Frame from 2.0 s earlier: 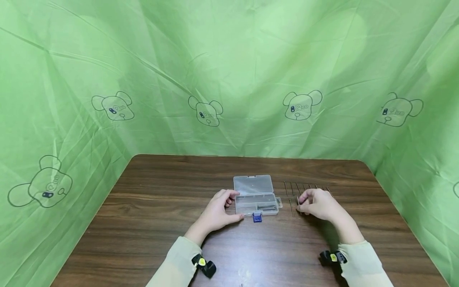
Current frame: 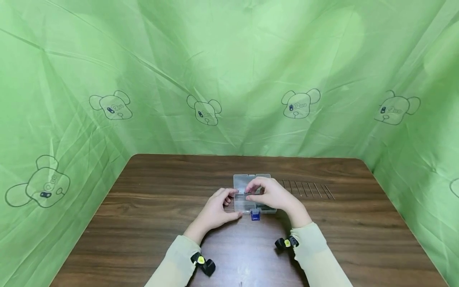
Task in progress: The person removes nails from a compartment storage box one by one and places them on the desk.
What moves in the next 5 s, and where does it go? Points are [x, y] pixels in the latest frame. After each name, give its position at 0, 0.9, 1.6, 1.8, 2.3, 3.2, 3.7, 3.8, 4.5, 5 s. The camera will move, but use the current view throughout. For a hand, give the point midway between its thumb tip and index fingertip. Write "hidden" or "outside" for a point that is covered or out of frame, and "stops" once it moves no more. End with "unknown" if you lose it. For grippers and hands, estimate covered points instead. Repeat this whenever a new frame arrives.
thin metal nail: hidden hidden hidden hidden hidden hidden [244, 196] [244, 195] [270, 191] [302, 192]
right hand: [246, 197] [240, 211] [239, 211] [240, 210] [241, 210] [239, 206] [241, 199] [241, 198] [269, 193] [304, 192]

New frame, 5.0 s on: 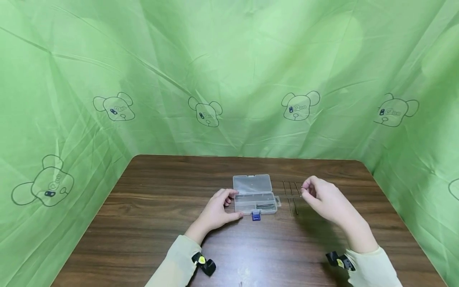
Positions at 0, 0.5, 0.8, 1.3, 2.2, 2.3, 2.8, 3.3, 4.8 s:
thin metal nail: [302, 192] [301, 204] [301, 208] [301, 209] [302, 213] stops
right hand: [304, 192] [302, 205] [301, 207] [301, 206] [269, 196] [264, 196] [253, 198] [253, 198] [261, 209]

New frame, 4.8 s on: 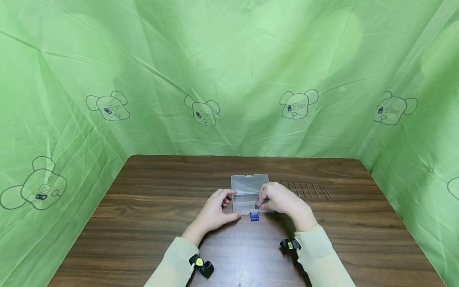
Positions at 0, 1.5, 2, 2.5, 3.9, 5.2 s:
thin metal nail: hidden hidden hidden [263, 204] [279, 189] [321, 183]
right hand: [259, 209] [259, 210] [259, 210] [260, 208] [278, 192] [321, 184]

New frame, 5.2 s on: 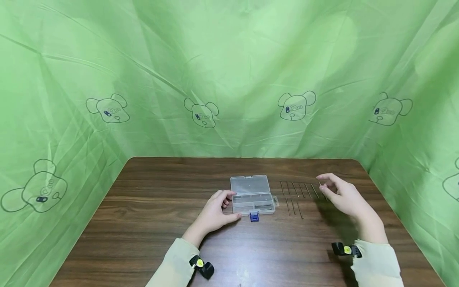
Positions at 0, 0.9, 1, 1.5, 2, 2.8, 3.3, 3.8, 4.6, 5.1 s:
thin metal nail: [319, 183] [307, 208] [307, 209] stops
right hand: [319, 184] [305, 205] [305, 206] [304, 202] [271, 192] [259, 209] [260, 211] [261, 211] [261, 209] [261, 205]

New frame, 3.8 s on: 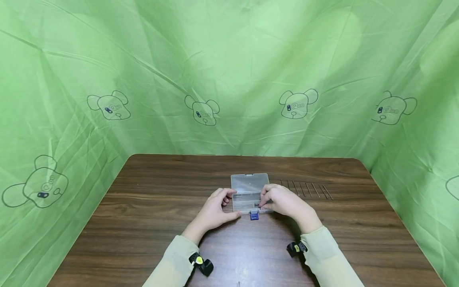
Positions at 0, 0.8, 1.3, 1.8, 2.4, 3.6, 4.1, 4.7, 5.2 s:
thin metal nail: hidden [263, 204] [264, 200] [266, 195] [269, 185] [313, 197] [317, 211] [315, 212] hidden
right hand: [260, 210] [261, 208] [261, 204] [263, 198] [268, 189] [312, 197] [318, 207] [315, 206] [294, 198]

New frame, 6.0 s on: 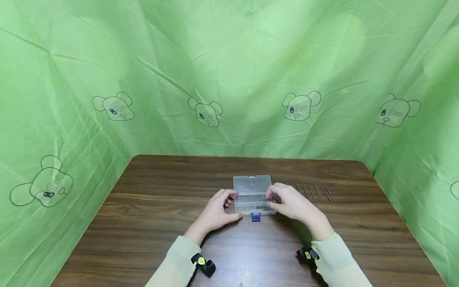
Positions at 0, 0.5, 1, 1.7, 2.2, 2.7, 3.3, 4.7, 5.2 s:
thin metal nail: hidden hidden hidden hidden [266, 209] [267, 205] [269, 201] [298, 178] [310, 178]
right hand: [267, 204] [264, 211] [264, 211] [264, 212] [265, 211] [265, 211] [266, 204] [298, 179] [308, 179]

